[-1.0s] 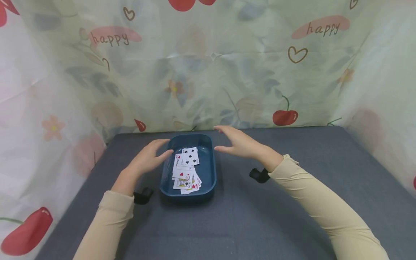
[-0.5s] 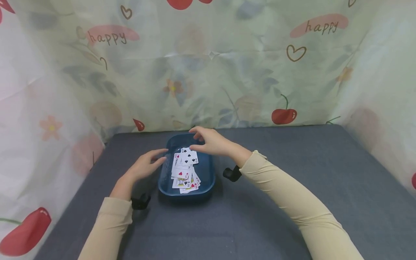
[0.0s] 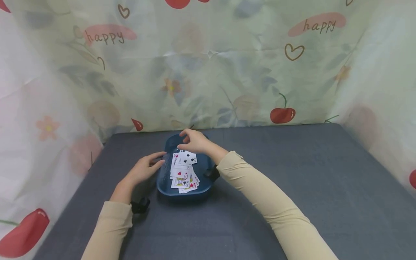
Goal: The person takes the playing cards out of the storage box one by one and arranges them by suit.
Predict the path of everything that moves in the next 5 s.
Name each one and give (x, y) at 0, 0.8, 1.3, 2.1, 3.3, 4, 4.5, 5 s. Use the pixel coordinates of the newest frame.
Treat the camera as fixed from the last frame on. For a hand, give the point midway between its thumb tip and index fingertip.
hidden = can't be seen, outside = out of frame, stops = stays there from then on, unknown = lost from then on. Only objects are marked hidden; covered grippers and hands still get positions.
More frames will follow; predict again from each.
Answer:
five of spades card: (188, 157) (186, 155) (186, 156) (183, 155) (213, 134) (233, 139) (234, 144) (234, 145)
right hand: (180, 140) (188, 153) (191, 155) (188, 148) (219, 131) (238, 138) (237, 141) (228, 138)

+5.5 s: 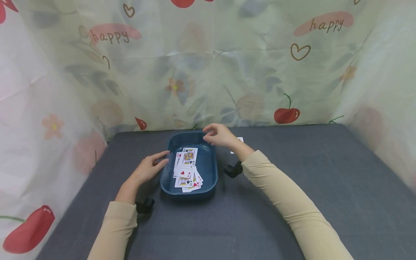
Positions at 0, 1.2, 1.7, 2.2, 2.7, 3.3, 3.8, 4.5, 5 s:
king of clubs card: (189, 157) (189, 157) (188, 156) (188, 157) (186, 158) (190, 146) (207, 141) (234, 139) (250, 140)
right hand: (204, 134) (187, 146) (189, 150) (189, 154) (186, 147) (189, 135) (207, 130) (235, 129) (251, 129)

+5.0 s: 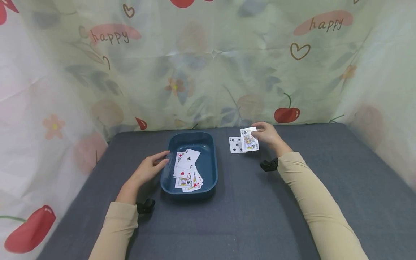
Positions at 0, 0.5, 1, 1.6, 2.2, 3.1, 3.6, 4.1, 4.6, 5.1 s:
right hand: (251, 129) (258, 131) (257, 132) (251, 130) (219, 131) (183, 142) (184, 145) (185, 151) (187, 156) (185, 149)

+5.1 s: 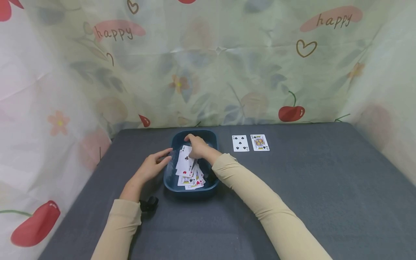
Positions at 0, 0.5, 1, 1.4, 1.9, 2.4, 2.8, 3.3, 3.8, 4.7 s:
ace of clubs card: (186, 158) (190, 148) (201, 143) (215, 142) (237, 143) (255, 150) (263, 156) (266, 162) stops
right hand: (188, 147) (192, 134) (204, 131) (218, 131) (239, 132) (256, 138) (261, 144) (264, 150) stops

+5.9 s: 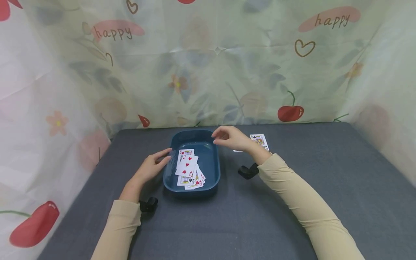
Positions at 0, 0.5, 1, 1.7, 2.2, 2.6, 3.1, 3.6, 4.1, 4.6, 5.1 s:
three of hearts card: (187, 165) (187, 165) (187, 165) (186, 166) (186, 167) (185, 163) (189, 153) (210, 148) (229, 143) (258, 139) (279, 139)
right hand: (213, 140) (189, 144) (183, 149) (185, 159) (187, 159) (186, 150) (190, 140) (210, 135) (230, 133) (255, 131) (275, 131)

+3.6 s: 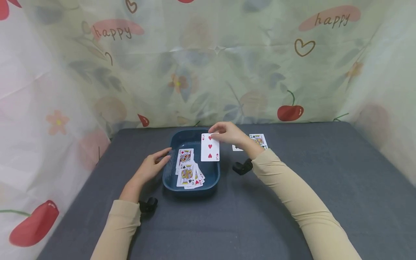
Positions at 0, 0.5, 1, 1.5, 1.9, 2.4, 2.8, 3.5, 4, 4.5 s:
three of hearts card: (210, 147) (229, 143) (257, 139) (278, 139) (282, 138) (282, 138) stops
right hand: (210, 135) (229, 132) (255, 131) (275, 131) (279, 132) (279, 133) (278, 134) (272, 130) (242, 131) (210, 137)

